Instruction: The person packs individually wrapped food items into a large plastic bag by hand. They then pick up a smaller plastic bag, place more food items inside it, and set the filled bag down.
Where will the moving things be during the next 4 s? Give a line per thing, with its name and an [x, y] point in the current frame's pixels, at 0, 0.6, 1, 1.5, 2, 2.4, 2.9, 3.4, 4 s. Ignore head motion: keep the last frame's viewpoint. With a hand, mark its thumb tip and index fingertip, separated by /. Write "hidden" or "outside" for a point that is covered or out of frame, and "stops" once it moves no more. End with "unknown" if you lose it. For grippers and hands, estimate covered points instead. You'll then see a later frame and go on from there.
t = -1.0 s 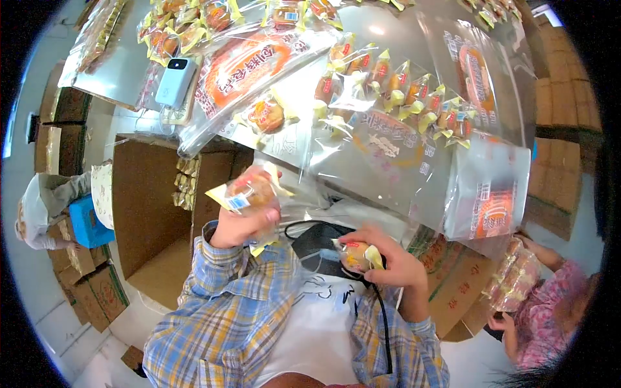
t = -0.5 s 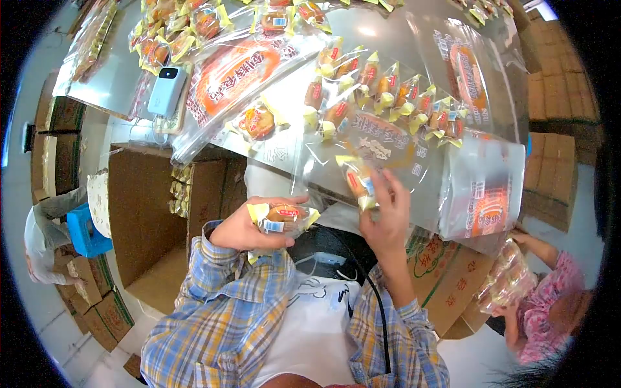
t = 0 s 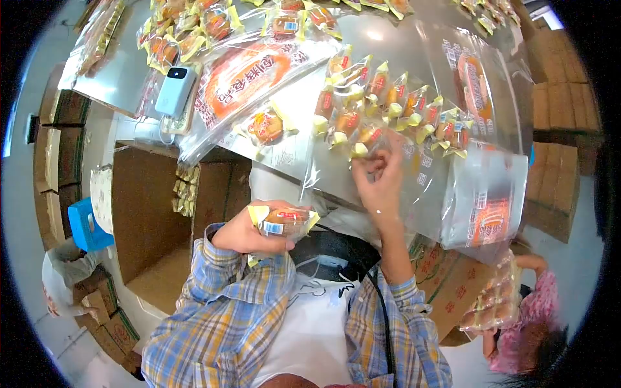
yellow-wrapped bun: [283, 221] [265, 222] [371, 260] [387, 231] [385, 226] [386, 154] [387, 142] stops
yellow-wrapped bun: [259, 256] [250, 266] [289, 266] [309, 262] [324, 241] [330, 240] [342, 235] [373, 201] [386, 178]
left hand: [289, 251]/[302, 220] [280, 256]/[286, 213] [319, 279]/[330, 241] [331, 257]/[344, 217] [332, 200]/[344, 216] [334, 200]/[342, 219] [331, 220]/[347, 198] [363, 210]/[353, 175] [356, 179]/[374, 149]
right hand: [355, 163]/[384, 134] [336, 241]/[341, 210] [360, 278]/[368, 248] [395, 239]/[399, 208] [381, 237]/[380, 221] [397, 165]/[422, 142] [380, 166]/[400, 134] [384, 172]/[399, 150] [388, 190]/[401, 173]

